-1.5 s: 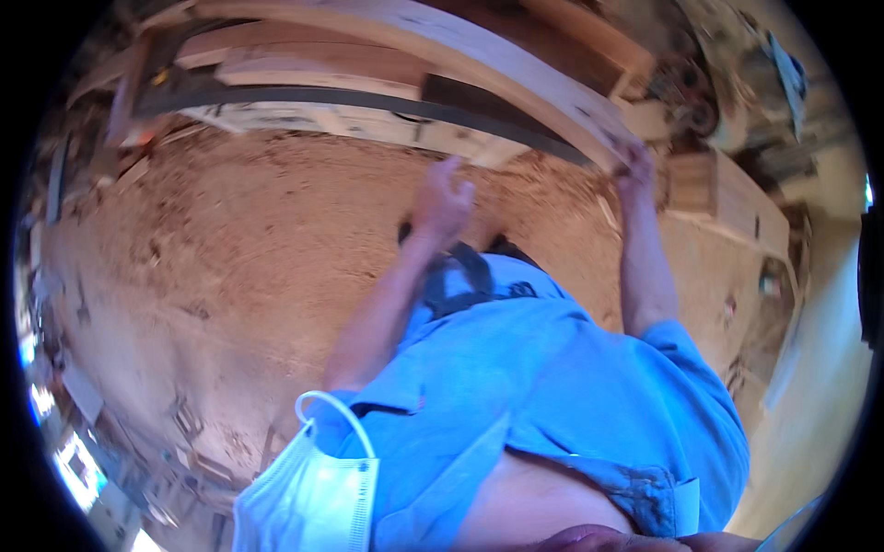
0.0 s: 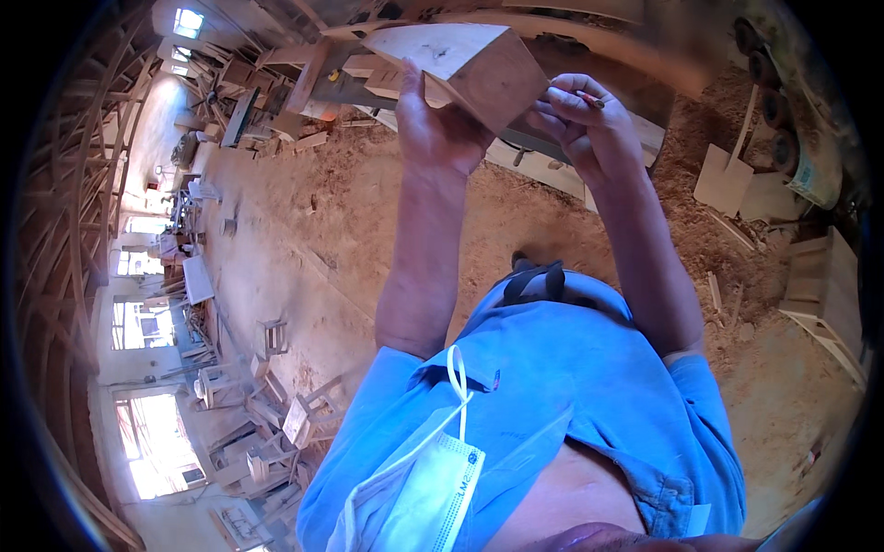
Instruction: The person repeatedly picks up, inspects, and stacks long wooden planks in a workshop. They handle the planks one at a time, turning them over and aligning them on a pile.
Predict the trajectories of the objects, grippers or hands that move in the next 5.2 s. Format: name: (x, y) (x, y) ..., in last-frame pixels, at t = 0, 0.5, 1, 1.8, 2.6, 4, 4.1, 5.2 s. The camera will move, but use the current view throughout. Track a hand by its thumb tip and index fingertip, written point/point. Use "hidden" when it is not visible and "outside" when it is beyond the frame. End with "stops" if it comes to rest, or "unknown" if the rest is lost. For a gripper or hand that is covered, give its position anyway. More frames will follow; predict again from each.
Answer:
long pale wooden plank: (449, 58) (469, 63) (522, 81) (526, 114) (533, 140) (522, 125) (522, 127) (501, 82)
red pencil: (586, 97) (614, 118) (635, 135) hidden hidden hidden hidden (550, 155)
left hand: (403, 65)/(469, 58) (439, 68)/(491, 71) (535, 82)/(555, 96) (566, 133)/(572, 144) (562, 175)/(571, 179) (457, 295)/(451, 292) (458, 294)/(451, 290) (433, 302)/(425, 295)
right hand: (556, 93)/(558, 83) (586, 106)/(562, 89) (635, 129)/(615, 127) (634, 159)/(618, 163) (623, 192)/(615, 185) (608, 187)/(618, 172) (608, 185)/(621, 168) (536, 198)/(541, 158)

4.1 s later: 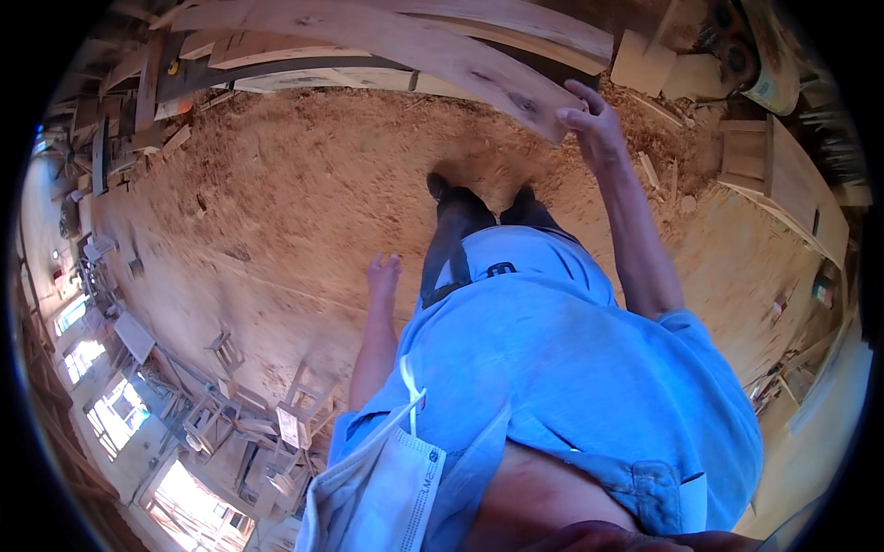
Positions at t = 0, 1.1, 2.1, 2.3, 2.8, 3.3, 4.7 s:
long pale wooden plank: (407, 44) (372, 1) (372, 1) (372, 1) (372, 1) (372, 1) (367, 31)
red pencil: hidden (484, 88) (584, 112) (477, 108) (324, 84) (225, 19) (222, 9)
left hand: (395, 257)/(384, 253) (370, 272)/(357, 266) (373, 280)/(362, 268) (355, 280)/(346, 268) (315, 250)/(309, 246) (230, 195)/(232, 194) (165, 59)/(162, 52)
right hand: (560, 112)/(565, 84) (473, 145)/(475, 97) (564, 105)/(554, 98) (465, 103)/(457, 100) (315, 83)/(310, 73) (223, 29)/(223, 19) (218, 21)/(228, 12)

